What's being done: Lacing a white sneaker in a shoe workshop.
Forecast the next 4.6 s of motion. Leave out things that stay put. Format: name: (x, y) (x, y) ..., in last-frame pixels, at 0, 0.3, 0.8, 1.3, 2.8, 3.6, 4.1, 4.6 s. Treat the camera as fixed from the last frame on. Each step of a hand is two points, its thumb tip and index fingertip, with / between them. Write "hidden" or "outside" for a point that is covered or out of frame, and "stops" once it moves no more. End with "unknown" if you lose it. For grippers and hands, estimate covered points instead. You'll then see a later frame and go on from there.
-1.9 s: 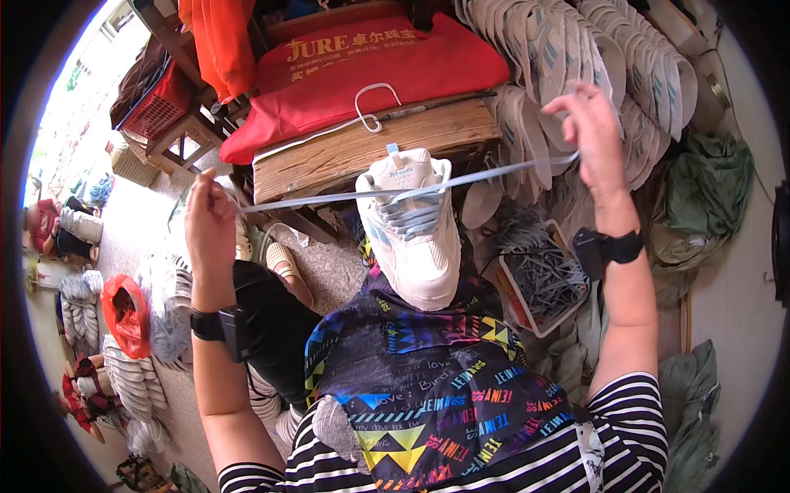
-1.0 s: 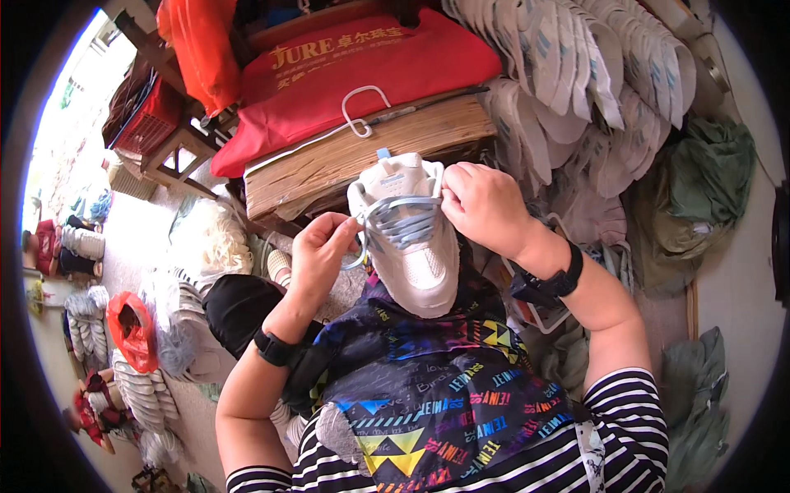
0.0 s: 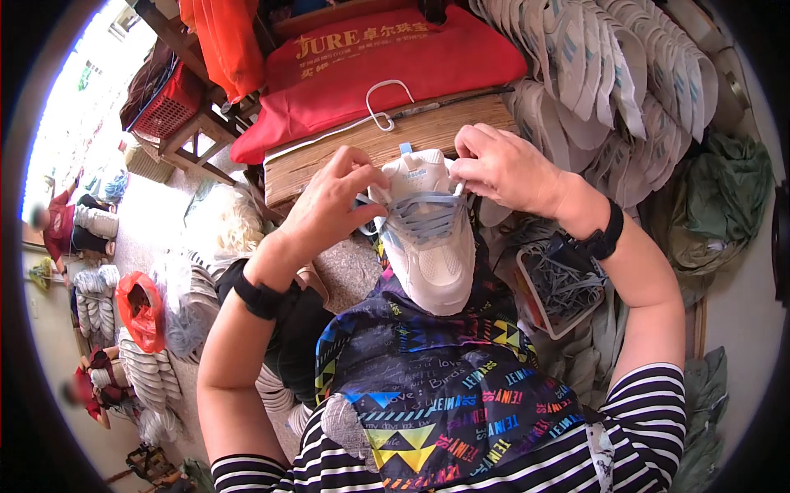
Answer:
left hand: (378, 206)/(377, 184) (388, 206)/(384, 199) (428, 161)/(438, 165) (360, 138)/(375, 137) (373, 201)/(374, 174) (391, 205)/(385, 200) (399, 209)/(385, 192) (390, 191)/(379, 210)
right hand: (471, 186)/(466, 173) (457, 199)/(459, 192) (430, 124)/(427, 128) (415, 149)/(403, 153) (473, 179)/(474, 174) (465, 189)/(467, 181) (447, 208)/(459, 188) (444, 193)/(455, 190)

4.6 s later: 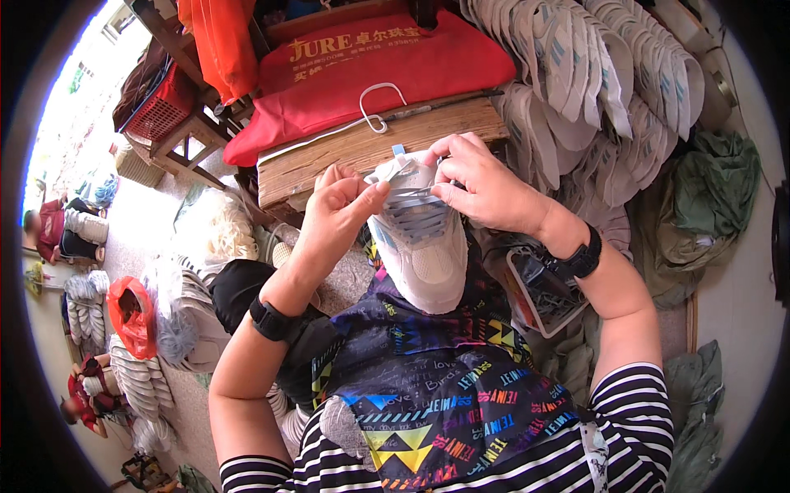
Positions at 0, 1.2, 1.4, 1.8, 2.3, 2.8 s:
white sneaker upper: (417, 233) (417, 230) (419, 231) (422, 232) (397, 242) (281, 38)
light blue shoelace: (415, 213) (416, 214) (419, 215) (424, 214) (400, 277) hidden
left hand: (385, 191)/(374, 211) (367, 231)/(359, 231) (360, 249)/(356, 224) (367, 214)/(362, 187) (350, 258)/(338, 209) (210, 348)/(210, 339)
right hand: (438, 193)/(448, 190) (464, 209)/(471, 194) (472, 193)/(470, 187) (466, 161)/(436, 173) (445, 158)/(403, 169) (290, 57)/(298, 51)

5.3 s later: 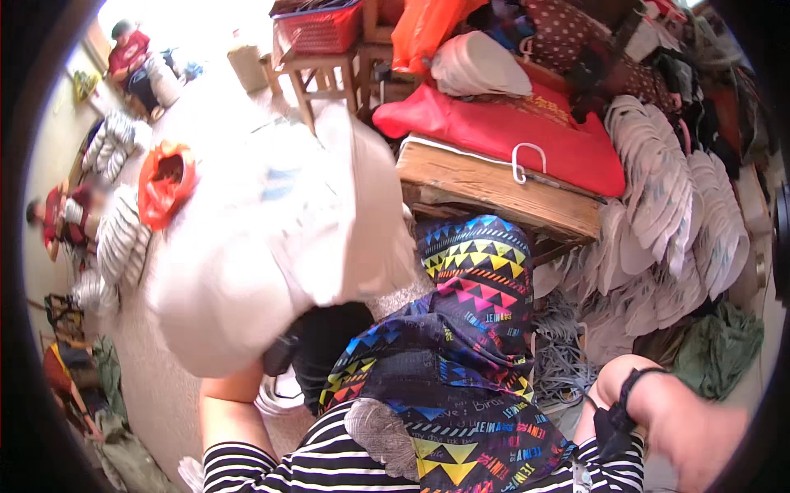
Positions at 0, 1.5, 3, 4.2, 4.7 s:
white sneaker upper: (284, 240) (500, 281) (484, 275) (486, 275) (491, 273)
left hand: (249, 274)/(254, 251) (517, 258)/(503, 210) (482, 232)/(475, 215) (479, 235)/(470, 215) (476, 247)/(473, 215)

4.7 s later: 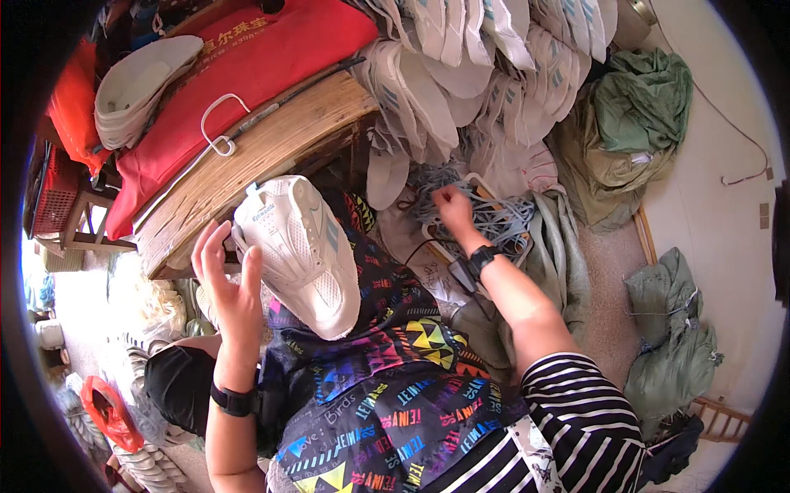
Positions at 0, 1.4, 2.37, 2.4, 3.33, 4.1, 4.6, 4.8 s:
white sneaker upper: (299, 255) (299, 255) (307, 245) (307, 244) (313, 242) stops
light blue shoelace: (437, 196) (308, 289) (311, 260) (310, 260) (297, 268) (326, 242) (314, 253) (309, 260)
left hand: (254, 252)/(228, 225) (303, 294)/(321, 301) (293, 288)/(306, 267) (293, 287)/(306, 266) (194, 359)/(198, 355) (154, 455)/(158, 455) (123, 431)/(116, 416) (157, 319)/(159, 302)
right hand: (432, 193)/(436, 192) (322, 295)/(321, 284) (323, 255)/(330, 241) (321, 256)/(327, 242) (369, 242)/(376, 230) (533, 206)/(528, 195) (519, 215)/(516, 215) (413, 200)/(410, 200)

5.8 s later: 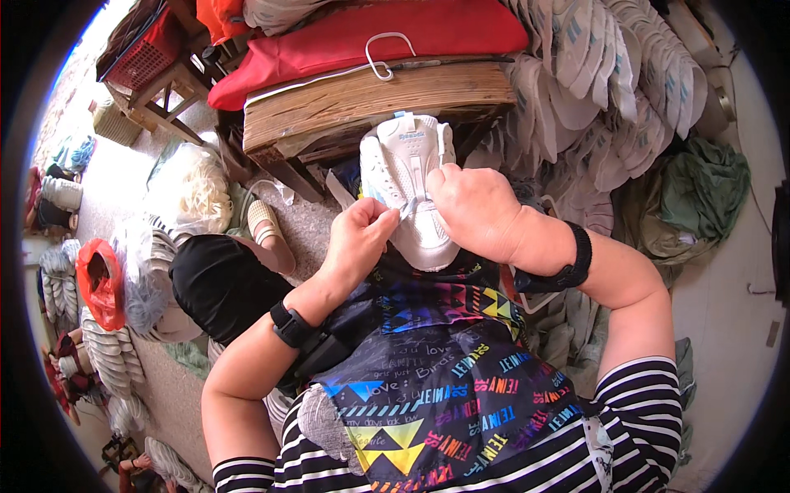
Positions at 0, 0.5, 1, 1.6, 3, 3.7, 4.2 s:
light blue shoelace: (415, 203) (421, 203) (422, 201) (421, 198) (439, 194) (443, 170) (418, 166)
left hand: (397, 210)/(392, 223) (396, 214)/(392, 229) (397, 218)/(400, 189) (396, 214)/(395, 201) (427, 187)/(422, 182) (426, 181)/(428, 172) (408, 166)/(409, 165)
right hand: (444, 202)/(446, 190) (451, 207)/(454, 199) (448, 190)/(429, 168) (450, 201)/(433, 174) (448, 200)/(452, 194) (445, 152)/(449, 166) (425, 165)/(424, 171)

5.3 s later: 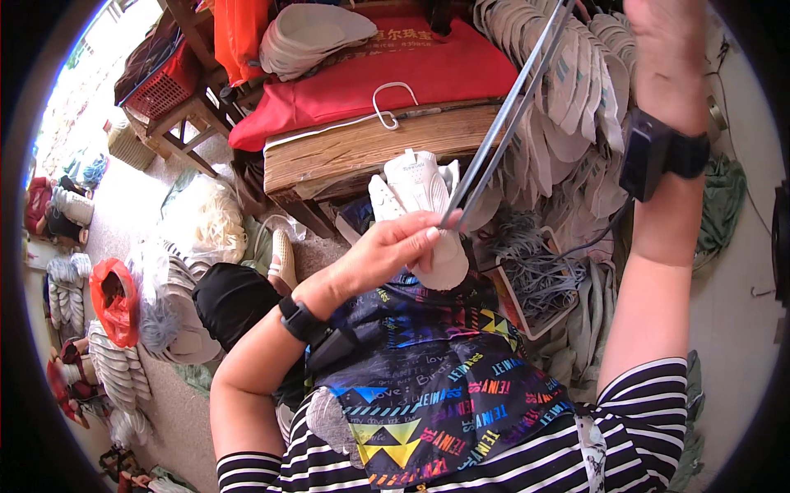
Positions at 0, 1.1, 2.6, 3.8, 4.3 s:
white sneaker upper: (420, 212) (419, 228) stops
light blue shoelace: (475, 173) (409, 224) (392, 158) (403, 166) (423, 224)
left hand: (436, 230)/(455, 228) (353, 211)/(367, 227) outside/(394, 11) unknown

